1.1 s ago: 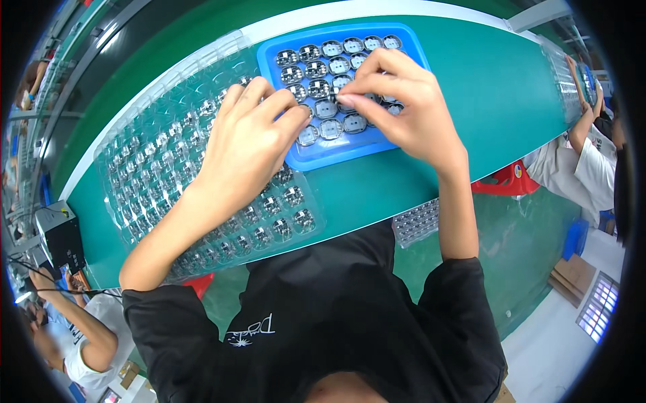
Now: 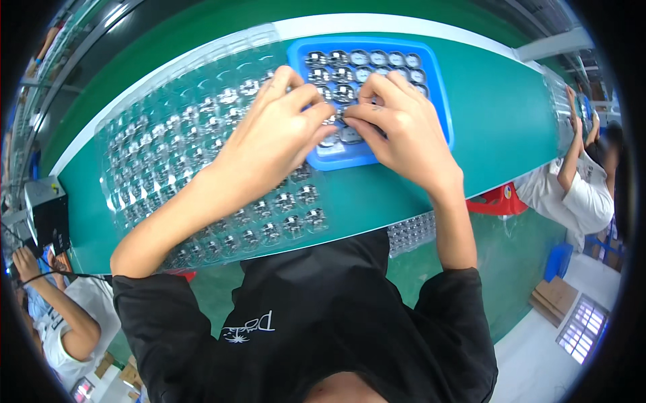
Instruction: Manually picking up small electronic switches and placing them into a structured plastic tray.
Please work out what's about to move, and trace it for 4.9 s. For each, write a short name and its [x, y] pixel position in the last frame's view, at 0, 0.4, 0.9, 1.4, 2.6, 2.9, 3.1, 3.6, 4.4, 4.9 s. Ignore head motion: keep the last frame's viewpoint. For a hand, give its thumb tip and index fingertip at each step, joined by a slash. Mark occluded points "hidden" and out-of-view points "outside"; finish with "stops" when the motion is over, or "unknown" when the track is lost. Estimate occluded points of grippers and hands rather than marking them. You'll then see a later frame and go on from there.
small round electronic switch: hidden [131, 133] [133, 134] [287, 124] [336, 134] hidden hidden hidden [335, 137] [335, 137]
small round electronic switch: hidden [143, 125] [211, 62] outside [380, 69] [366, 131] [358, 133] stops
small round electronic switch: hidden hidden [256, 86] [256, 86] [256, 86] [256, 86] [256, 86] [256, 86] [257, 88] [294, 57]
small round electronic switch: hidden hidden [278, 77] [278, 77] [278, 77] [278, 77] [278, 77] [278, 77] [281, 81] [378, 27]
left hand: [326, 129]/[330, 111] [123, 128]/[121, 120] [132, 135]/[129, 127] [268, 138]/[268, 126] [325, 148]/[333, 136] [316, 150]/[334, 133] [325, 147]/[331, 134] [329, 148]/[333, 134] [252, 100]/[247, 88] [289, 58]/[280, 52]
right hand: [358, 124]/[356, 112] [241, 100]/[240, 83] [141, 126]/[143, 115] outside [393, 65]/[394, 63] [383, 141]/[383, 132] [373, 145]/[373, 134] [369, 146]/[368, 136] [282, 80]/[283, 70] [383, 15]/[381, 16]

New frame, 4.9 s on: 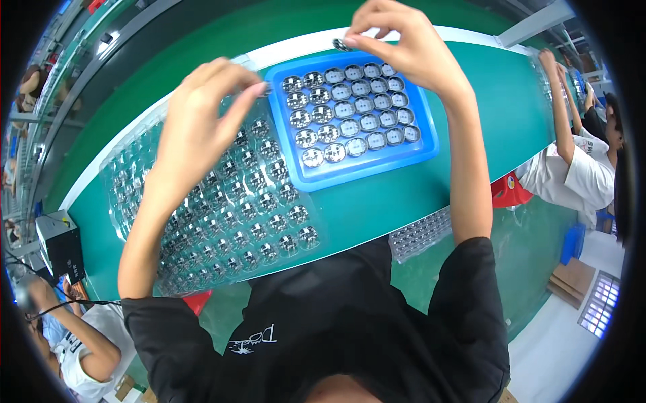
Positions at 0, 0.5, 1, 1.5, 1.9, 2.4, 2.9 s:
small round electronic switch: [341, 44] [353, 73] stops
left hand: [260, 91]/[251, 86] [339, 76]/[332, 69] [335, 80]/[331, 72] [335, 81]/[331, 74] [338, 77]/[332, 73] stops
right hand: [343, 32]/[343, 32] [364, 71]/[361, 62] [359, 70]/[359, 62] [358, 70]/[358, 61] [359, 73]/[356, 66] [362, 76]/[357, 66] [360, 79]/[357, 71]

